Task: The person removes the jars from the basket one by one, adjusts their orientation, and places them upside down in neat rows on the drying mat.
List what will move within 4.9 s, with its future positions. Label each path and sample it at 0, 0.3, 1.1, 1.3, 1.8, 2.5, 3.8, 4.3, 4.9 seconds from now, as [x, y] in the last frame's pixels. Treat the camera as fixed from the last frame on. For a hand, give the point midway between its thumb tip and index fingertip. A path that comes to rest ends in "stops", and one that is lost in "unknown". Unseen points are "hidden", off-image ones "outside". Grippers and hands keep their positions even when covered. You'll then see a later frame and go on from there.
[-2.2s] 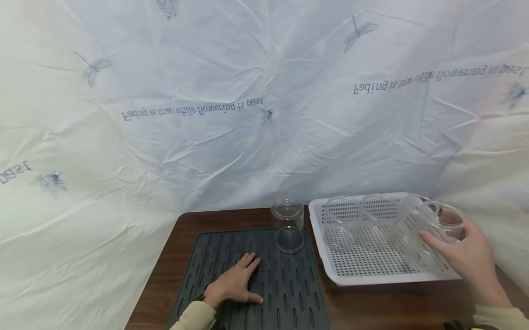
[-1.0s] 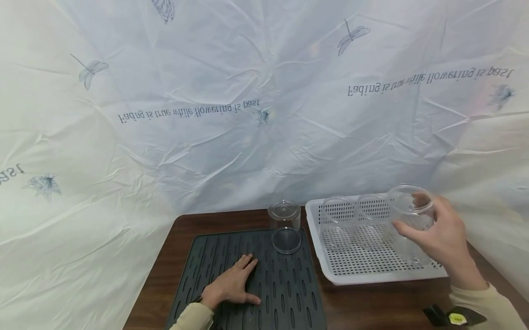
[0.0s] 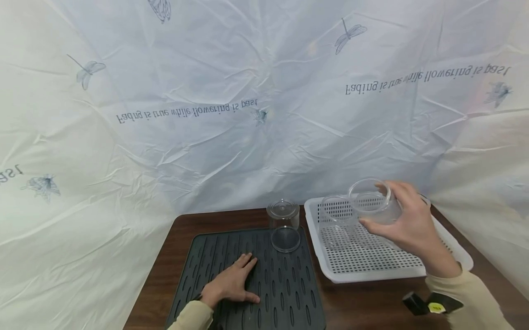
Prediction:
clear plastic jar: [376, 208] [368, 205] [341, 203] [334, 206] [319, 214] [296, 224] [298, 222] [306, 217] [309, 216]
right hand: [374, 207] [365, 206] [340, 206] [333, 209] [319, 216] [299, 227] [308, 227] [335, 205] [335, 206]

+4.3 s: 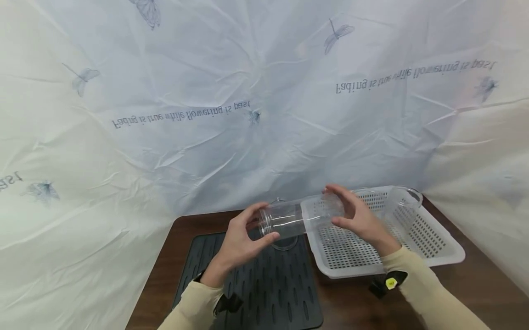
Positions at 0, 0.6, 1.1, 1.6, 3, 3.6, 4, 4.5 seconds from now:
clear plastic jar: [301, 215] [303, 215] [307, 217] [306, 216] [303, 220] [295, 225] [292, 226] [286, 235]
left hand: [274, 220] [276, 220] [279, 223] [276, 224] [253, 251] [248, 267] [249, 274] [249, 275]
right hand: [329, 203] [329, 204] [336, 206] [332, 203] [321, 206] [300, 211] [292, 215] [283, 221]

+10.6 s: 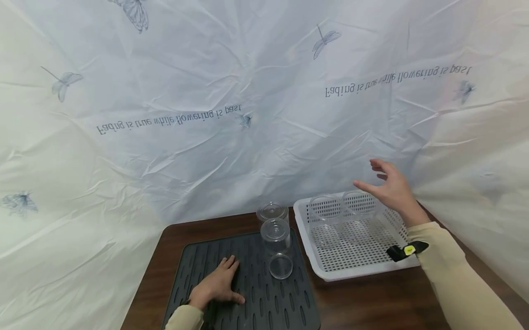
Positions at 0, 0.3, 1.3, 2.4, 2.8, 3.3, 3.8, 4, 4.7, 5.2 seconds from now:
clear plastic jar: [388, 216] [388, 216] [388, 215] [390, 215] [392, 213] [395, 207] [390, 201] [385, 198] [366, 190] [350, 186]
right hand: [367, 172] [380, 170] [394, 195] [395, 207] [395, 204] [396, 199] [393, 201] [390, 199] [368, 187] [354, 184]

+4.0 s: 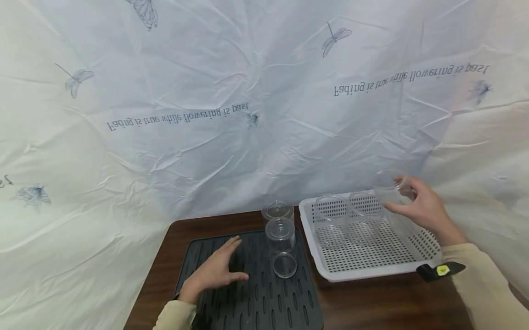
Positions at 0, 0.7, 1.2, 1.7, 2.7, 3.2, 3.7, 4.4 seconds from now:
clear plastic jar: [393, 201] [375, 192] [358, 188] [336, 187] [288, 191] [283, 195] [281, 202] [282, 207]
left hand: [246, 260] [252, 238] [257, 231] [263, 224] [270, 211] [273, 206] [278, 205] [279, 206]
right hand: [398, 201] [377, 189] [362, 186] [345, 187] [308, 194] [300, 199] [293, 205] [290, 210]

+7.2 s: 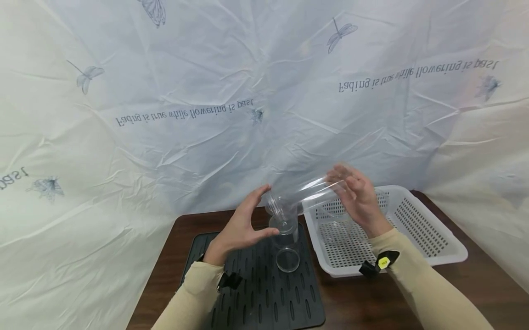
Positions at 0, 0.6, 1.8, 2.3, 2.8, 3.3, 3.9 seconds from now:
clear plastic jar: [308, 192] [308, 208] [301, 237] [296, 245] [292, 255] [290, 260] [291, 266]
left hand: [276, 209] [264, 218] [258, 238] [256, 244] [255, 254] unknown
right hand: [342, 174] [342, 179] [310, 216] [298, 230] [288, 241] [283, 249] [282, 254]

